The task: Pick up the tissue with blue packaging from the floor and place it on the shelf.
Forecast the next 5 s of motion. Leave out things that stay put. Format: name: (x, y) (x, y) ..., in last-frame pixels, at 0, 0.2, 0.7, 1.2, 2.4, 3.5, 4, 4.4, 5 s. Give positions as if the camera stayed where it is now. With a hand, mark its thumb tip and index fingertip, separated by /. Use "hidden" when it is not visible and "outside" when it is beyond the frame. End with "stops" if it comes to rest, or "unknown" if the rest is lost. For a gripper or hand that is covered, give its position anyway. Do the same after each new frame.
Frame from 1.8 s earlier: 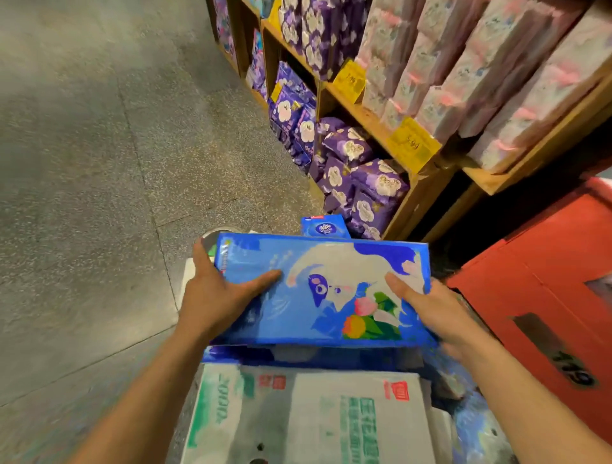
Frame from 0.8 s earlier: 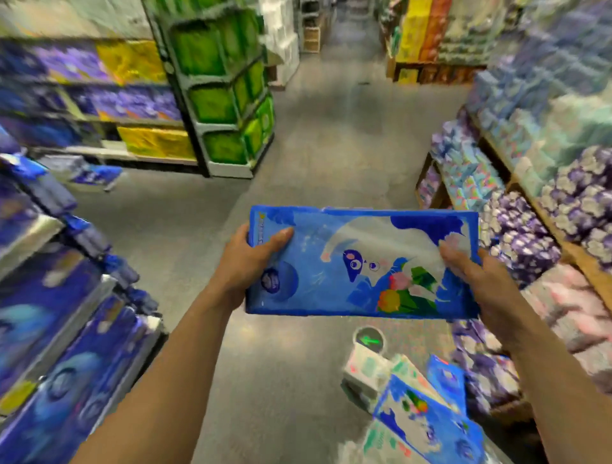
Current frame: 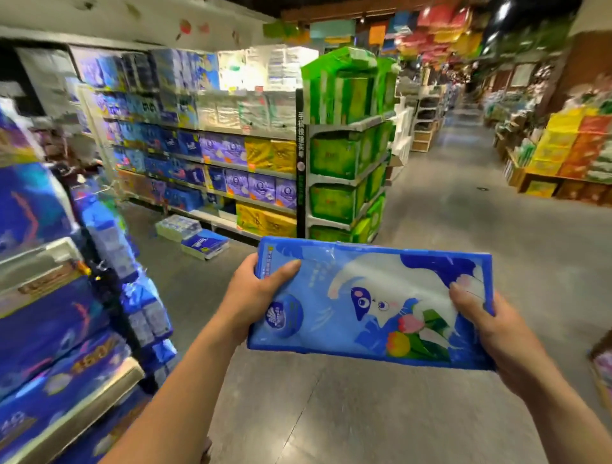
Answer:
blue tissue pack with cat picture: (373, 303) (345, 196) (284, 142) (255, 128) (178, 96) (192, 79) (196, 79) (189, 77) (176, 78)
left hand: (297, 264)/(285, 260) (295, 190)/(287, 193) (257, 141)/(252, 147) (234, 125)/(231, 130) (167, 93)/(164, 96) (191, 81)/(184, 69) (195, 83)/(192, 79) (189, 79)/(188, 72) (180, 106)/(191, 107)
right hand: (451, 285)/(440, 287) (397, 185)/(395, 196) (312, 138)/(316, 145) (277, 125)/(276, 130) (192, 97)/(197, 98) (205, 79)/(209, 78) (209, 79)/(216, 76) (198, 77)/(205, 71) (181, 106)/(197, 111)

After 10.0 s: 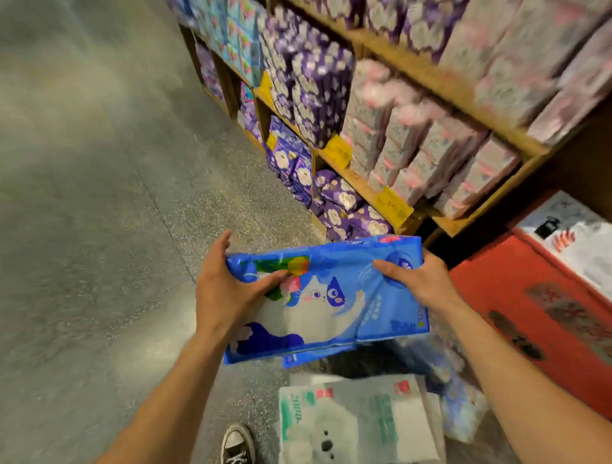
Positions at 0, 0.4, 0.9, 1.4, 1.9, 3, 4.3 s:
blue tissue pack with cat picture: (325, 299) outside hidden hidden hidden hidden hidden
right hand: (377, 268)/(389, 258) outside unknown

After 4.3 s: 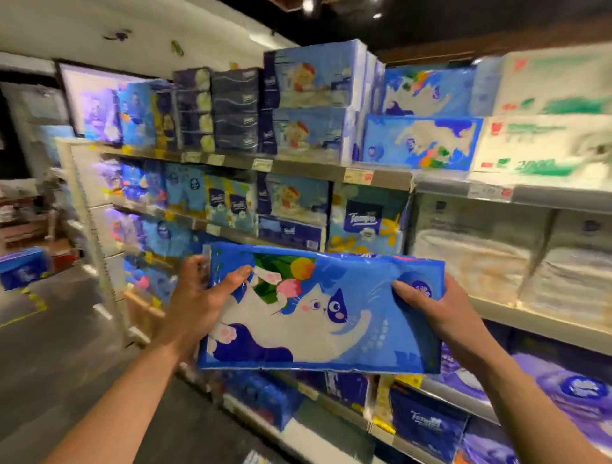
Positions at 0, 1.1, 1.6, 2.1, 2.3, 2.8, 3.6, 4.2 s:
blue tissue pack with cat picture: (322, 309) (403, 72) (415, 81) (415, 90) (416, 89) (407, 71) (407, 71) hidden
left hand: (249, 266)/(226, 261) (388, 65)/(373, 63) (412, 81)/(379, 48) (412, 106)/(405, 71) (410, 108)/(404, 81) (404, 109)/(395, 83) (492, 259)/(506, 207) unknown
right hand: (391, 288)/(399, 274) (482, 79)/(515, 60) (471, 75)/(497, 62) (465, 86)/(498, 65) (466, 91)/(474, 88) (436, 102)/(458, 91) (524, 262)/(610, 257) unknown

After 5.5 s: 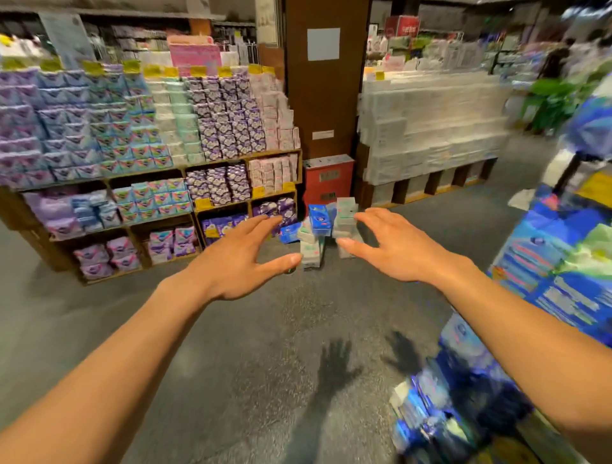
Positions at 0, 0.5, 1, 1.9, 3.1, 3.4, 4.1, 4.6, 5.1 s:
blue tissue pack with Vinda logo: (319, 219) (319, 219) (319, 219) (319, 219) (319, 216) (315, 210) (321, 134) (328, 110) (305, 119)
left hand: (297, 255)/(282, 212) (306, 148)/(302, 139) (340, 124)/(335, 121) (327, 118)/(316, 119) (314, 218)/(306, 225) (310, 211)/(301, 219) (314, 142)/(309, 143) (320, 120)/(315, 120) (303, 132)/(298, 131)
right hand: (341, 239)/(353, 211) (323, 154)/(332, 144) (352, 127)/(356, 125) (328, 119)/(325, 119) (313, 210)/(311, 212) (310, 205)/(309, 205) (318, 128)/(317, 133) (315, 105)/(315, 106) (285, 110)/(283, 117)

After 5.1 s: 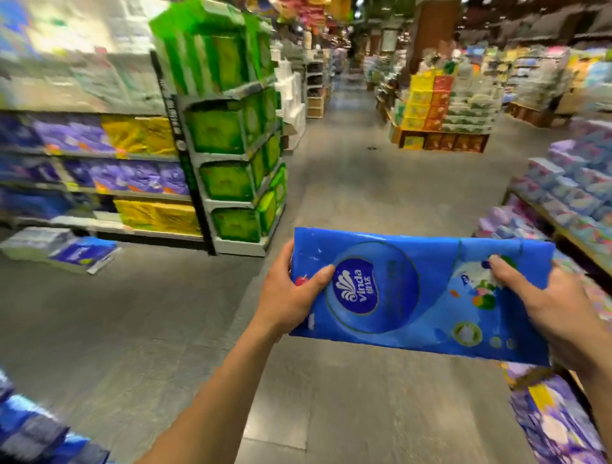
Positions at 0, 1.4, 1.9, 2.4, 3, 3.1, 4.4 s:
blue tissue pack with Vinda logo: (421, 295) (58, 129) outside outside outside outside outside
left hand: (331, 268)/(316, 244) (4, 108)/outside outside outside outside outside outside
right hand: (492, 256)/(485, 269) (64, 102)/(67, 100) outside/(1, 93) outside outside outside outside

